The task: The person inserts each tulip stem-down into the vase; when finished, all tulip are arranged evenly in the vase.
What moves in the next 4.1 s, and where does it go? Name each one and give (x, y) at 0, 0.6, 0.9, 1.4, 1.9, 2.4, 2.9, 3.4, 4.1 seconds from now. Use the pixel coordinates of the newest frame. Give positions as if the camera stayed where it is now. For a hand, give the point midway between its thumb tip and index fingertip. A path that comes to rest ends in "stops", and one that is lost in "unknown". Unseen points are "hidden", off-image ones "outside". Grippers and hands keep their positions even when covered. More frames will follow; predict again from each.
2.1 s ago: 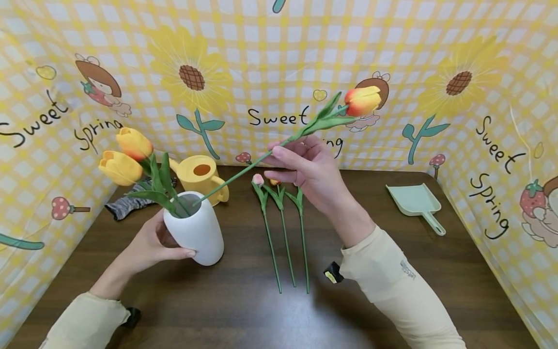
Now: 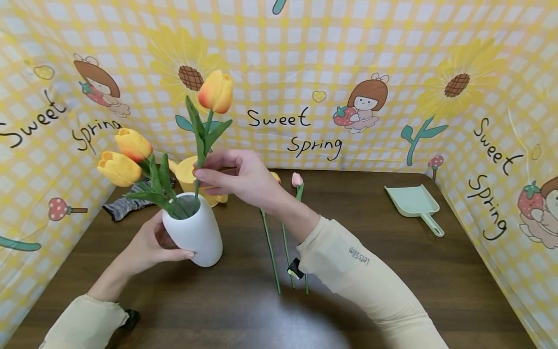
yellow-orange tulip: (201, 157) (191, 159) (180, 174) (180, 175) (186, 179) (188, 191) stops
right hand: (191, 174) (182, 174) (175, 185) (174, 186) (177, 183) (188, 179) (210, 180) (268, 196) (293, 214)

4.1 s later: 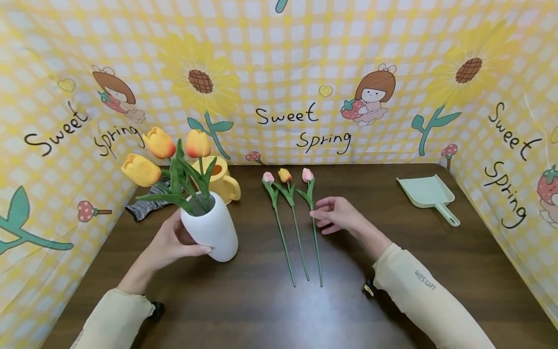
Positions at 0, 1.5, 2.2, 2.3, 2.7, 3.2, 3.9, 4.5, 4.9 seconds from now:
pink tulip: (312, 214) (313, 214) (314, 214) (314, 214) (315, 214) (316, 209) (320, 200) (329, 188) (335, 183)
right hand: (303, 209) (301, 218) (302, 219) (302, 218) (302, 216) (304, 211) (310, 203) (319, 192) (322, 188)

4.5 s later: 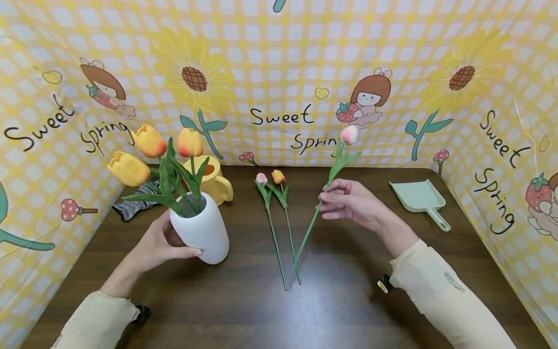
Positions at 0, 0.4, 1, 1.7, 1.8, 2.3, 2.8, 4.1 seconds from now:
pink tulip: (325, 192) (332, 186) (333, 185) (315, 181) (312, 181) (309, 174) (295, 169) (249, 176)
right hand: (313, 194) (317, 191) (318, 189) (299, 185) (297, 185) (289, 179) (272, 177) (224, 187)

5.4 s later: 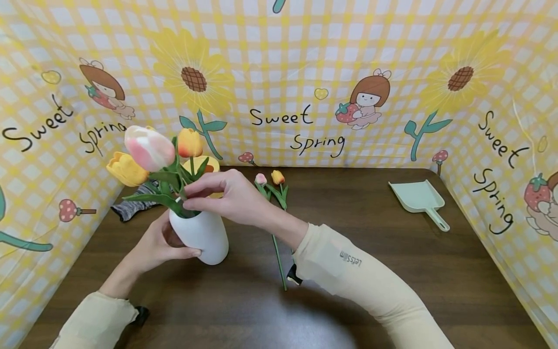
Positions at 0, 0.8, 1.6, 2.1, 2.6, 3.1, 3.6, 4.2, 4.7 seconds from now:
pink tulip: (179, 190) (179, 197) (177, 211) stops
right hand: (177, 201) (179, 196) (246, 181) (278, 195) (283, 203) (281, 209) (279, 214) (278, 218) (276, 222)

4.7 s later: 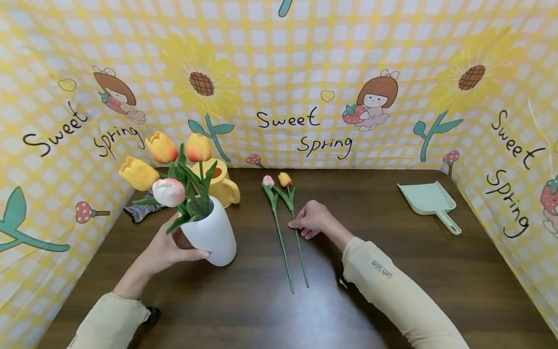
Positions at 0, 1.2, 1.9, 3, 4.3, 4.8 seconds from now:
yellow-orange tulip: (294, 217) (302, 208) (314, 196) (328, 170) (237, 170) (223, 174)
right hand: (283, 224) (294, 211) (304, 209) (308, 174) (220, 182) (215, 182)

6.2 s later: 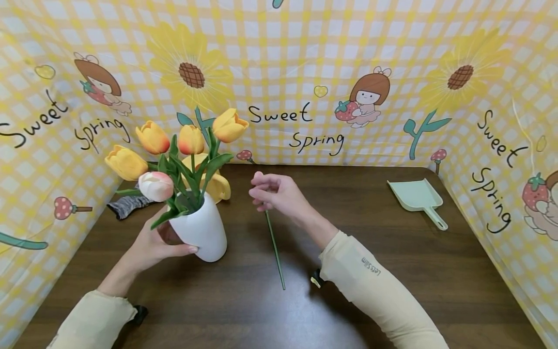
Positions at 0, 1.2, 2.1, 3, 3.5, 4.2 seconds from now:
pink tulip: (269, 218) (267, 219) (270, 218) (275, 219) (278, 218) (292, 190)
right hand: (242, 188) (260, 219) (258, 224) (262, 217) (267, 218) (276, 195)

